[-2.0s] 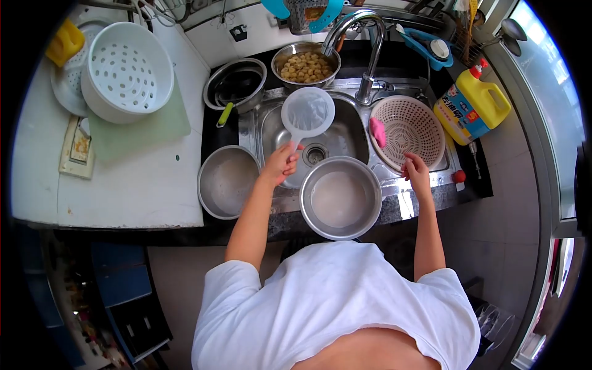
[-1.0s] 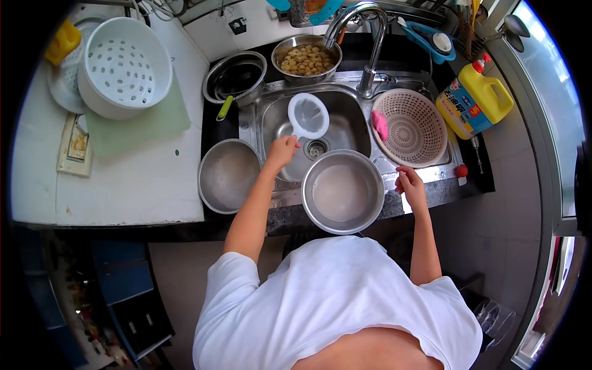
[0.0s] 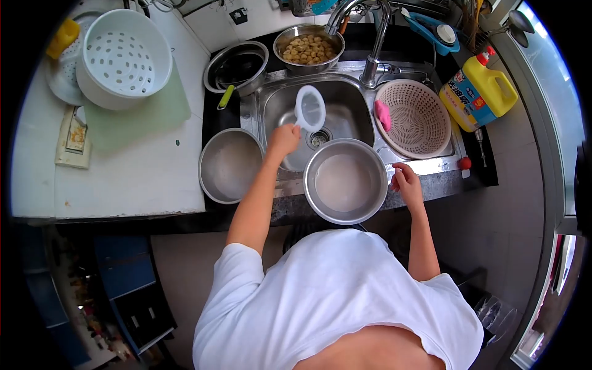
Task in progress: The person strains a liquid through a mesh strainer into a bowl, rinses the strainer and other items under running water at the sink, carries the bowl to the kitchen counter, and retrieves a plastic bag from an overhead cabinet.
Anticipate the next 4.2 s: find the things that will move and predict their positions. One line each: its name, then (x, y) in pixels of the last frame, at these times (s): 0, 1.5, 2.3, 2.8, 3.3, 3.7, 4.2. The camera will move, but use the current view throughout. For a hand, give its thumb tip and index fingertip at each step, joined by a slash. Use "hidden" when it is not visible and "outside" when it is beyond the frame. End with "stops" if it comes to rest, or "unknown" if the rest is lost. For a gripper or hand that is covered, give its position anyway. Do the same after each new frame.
white mesh strainer: (310, 110) (288, 120) (224, 164) (219, 173) (215, 176) (214, 177) hidden
stainless steel bowl: (345, 181) (343, 181) (299, 122) (251, 113) (239, 111) stops
left hand: (299, 127)/(296, 135) (276, 158)/(283, 168) (227, 198)/(238, 205) (226, 203)/(238, 206) stops
right hand: (397, 170)/(392, 168) (373, 167)/(379, 172) (338, 105)/(343, 107) (278, 83)/(287, 85) (262, 80)/(270, 80) stops

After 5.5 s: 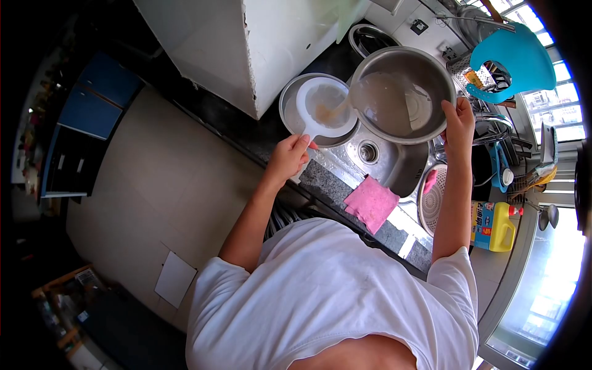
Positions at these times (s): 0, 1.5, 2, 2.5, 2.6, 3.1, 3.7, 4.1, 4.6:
white mesh strainer: hidden (327, 113) (331, 113) (334, 111) (333, 111) (320, 97) (322, 103) (329, 114) (335, 113)
stainless steel bowl: (402, 95) (401, 87) (398, 82) (388, 80) (386, 81) (386, 87) (398, 89) (399, 79) (387, 73)
right hand: (446, 102)/(448, 105) (444, 92)/(447, 97) (441, 85)/(445, 90) (431, 82)/(434, 86) (430, 81)/(433, 85) (431, 87)/(434, 90) (440, 90)/(443, 93) (442, 81)/(445, 86) (431, 72)/(434, 76)

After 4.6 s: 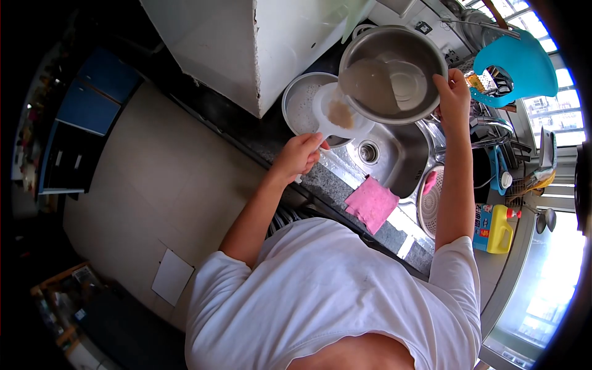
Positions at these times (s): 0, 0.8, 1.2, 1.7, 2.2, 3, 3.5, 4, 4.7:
white mesh strainer: (339, 114) (324, 94) (326, 97) (337, 111) (337, 111) (325, 98) (336, 113) (335, 111) (330, 103)
left hand: (320, 135)/(326, 151) (311, 118)/(316, 132) (307, 121)/(309, 134) (315, 132)/(318, 147) (320, 129)/(325, 145) (305, 119)/(308, 134) (310, 132)/(312, 148) (317, 128)/(320, 144) (311, 124)/(314, 139)
right hand: (437, 76)/(439, 80) (433, 80)/(436, 84) (440, 82)/(443, 87) (440, 74)/(444, 78) (431, 68)/(435, 73) (439, 80)/(443, 85) (440, 70)/(443, 74) (428, 67)/(432, 73) (437, 81)/(442, 88)

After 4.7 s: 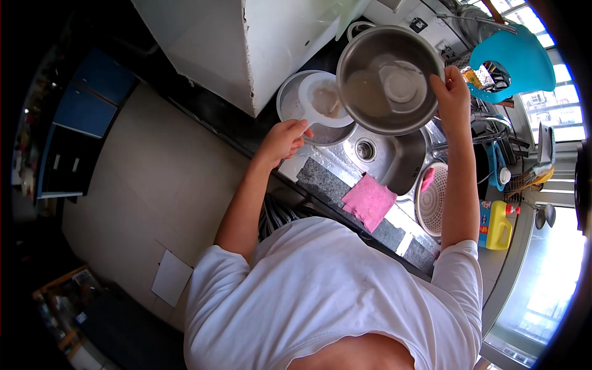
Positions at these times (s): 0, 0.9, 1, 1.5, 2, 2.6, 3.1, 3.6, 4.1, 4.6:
white mesh strainer: (325, 101) (328, 102) (327, 102) (326, 106) (329, 106) (333, 97) (334, 87) (335, 97) (340, 105) (334, 94)
stainless steel bowl: (390, 80) (400, 81) (400, 81) (396, 80) (405, 94) (402, 186) (395, 200) stops
left hand: (305, 123)/(309, 138) (308, 127)/(308, 140) (308, 128)/(306, 141) (307, 127)/(304, 141) (307, 128)/(309, 142) (309, 124)/(309, 138) (309, 122)/(314, 131) (305, 125)/(315, 135) (309, 117)/(313, 129) (306, 112)/(306, 125)
right hand: (432, 77)/(438, 84) (441, 79)/(445, 86) (440, 79)/(445, 86) (437, 78)/(441, 85) (447, 100)/(449, 105) (422, 200)/(423, 204) (407, 214)/(408, 217) (422, 212)/(416, 218) (359, 153)/(357, 156) (334, 148)/(333, 152)

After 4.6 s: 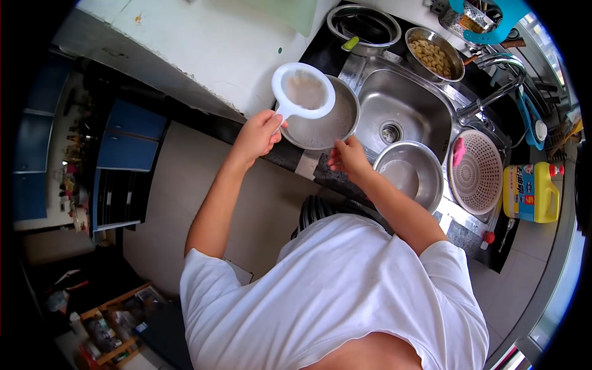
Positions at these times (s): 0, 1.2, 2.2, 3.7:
white mesh strainer: (302, 92) (316, 94) (330, 119) (306, 103)
left hand: (280, 116)/(285, 127) (304, 142)/(315, 144) (292, 135)/(301, 146) (286, 144)/(291, 148)
right hand: (335, 140)/(337, 144) (346, 179)/(345, 179) unknown

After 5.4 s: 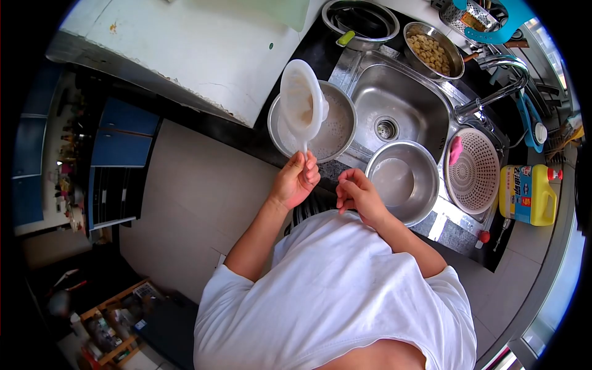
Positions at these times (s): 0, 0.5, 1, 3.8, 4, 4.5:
white mesh strainer: (302, 102) (309, 106) (313, 108) (306, 99) (305, 104) (299, 103)
left hand: (299, 154)/(308, 157) (295, 151)/(303, 155) (291, 145)/(296, 148) (281, 144)/(286, 145) (289, 150)/(294, 150) (295, 148)/(300, 143)

